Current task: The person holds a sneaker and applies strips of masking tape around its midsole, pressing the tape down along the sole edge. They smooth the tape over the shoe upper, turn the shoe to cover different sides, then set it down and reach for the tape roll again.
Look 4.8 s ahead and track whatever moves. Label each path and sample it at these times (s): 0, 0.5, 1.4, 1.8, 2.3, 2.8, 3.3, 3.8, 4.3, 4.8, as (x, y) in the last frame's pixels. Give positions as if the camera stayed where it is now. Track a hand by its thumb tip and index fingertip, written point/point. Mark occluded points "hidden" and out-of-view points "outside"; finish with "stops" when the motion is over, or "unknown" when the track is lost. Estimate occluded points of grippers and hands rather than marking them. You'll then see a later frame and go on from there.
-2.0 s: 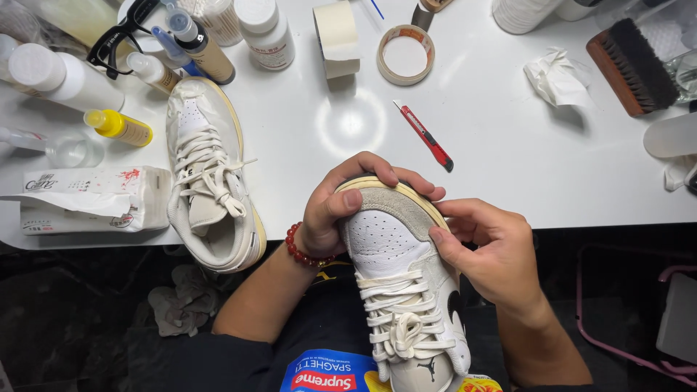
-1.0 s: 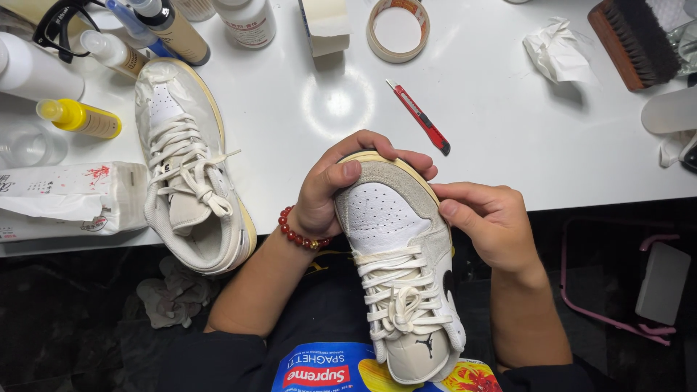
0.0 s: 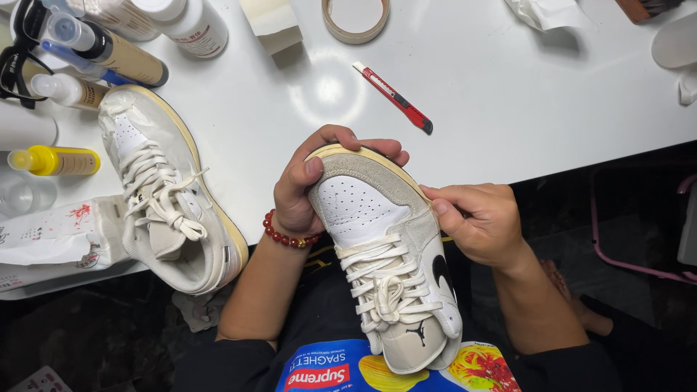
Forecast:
white and grey sneaker with exposed suede toe: (387, 259) (390, 262) (393, 272) (391, 214) (366, 216) (365, 212) (368, 189) (311, 218) (308, 212) (296, 219)
left hand: (315, 162)/(355, 145) (318, 158)/(358, 148) (301, 180)/(346, 171) (376, 182)/(321, 90) (356, 163)/(307, 92) (372, 162)/(311, 87) (269, 149)/(294, 166) (249, 166)/(262, 125) (251, 171)/(250, 139) (233, 201)/(252, 192)
right hand: (434, 198)/(425, 186) (436, 204)/(426, 193) (445, 233)/(397, 208) (437, 217)/(397, 181) (404, 230)/(379, 189) (391, 231)/(385, 184) (417, 198)/(383, 179) (377, 199)/(342, 206) (380, 155)/(378, 160) (364, 175)/(360, 169)

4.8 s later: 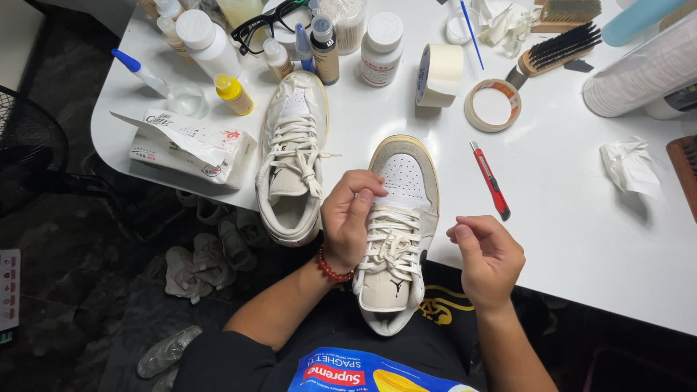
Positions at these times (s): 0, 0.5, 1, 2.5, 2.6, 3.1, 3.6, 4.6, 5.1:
left hand: (366, 191)/(380, 193) (386, 206)/(390, 217) (395, 220)/(394, 218) (410, 229)/(403, 218) (407, 225)/(401, 217) (399, 209)/(403, 209) (405, 204)/(407, 203) (492, 10)/outside (494, 6)/(489, 5)
right hand: (461, 226)/(458, 220) (401, 222)/(406, 209) (404, 221)/(407, 214) (412, 227)/(413, 224) (410, 229)/(410, 224) (429, 219)/(421, 211) (513, 144)/(508, 138) (546, 131)/(545, 129) (552, 131)/(549, 129)

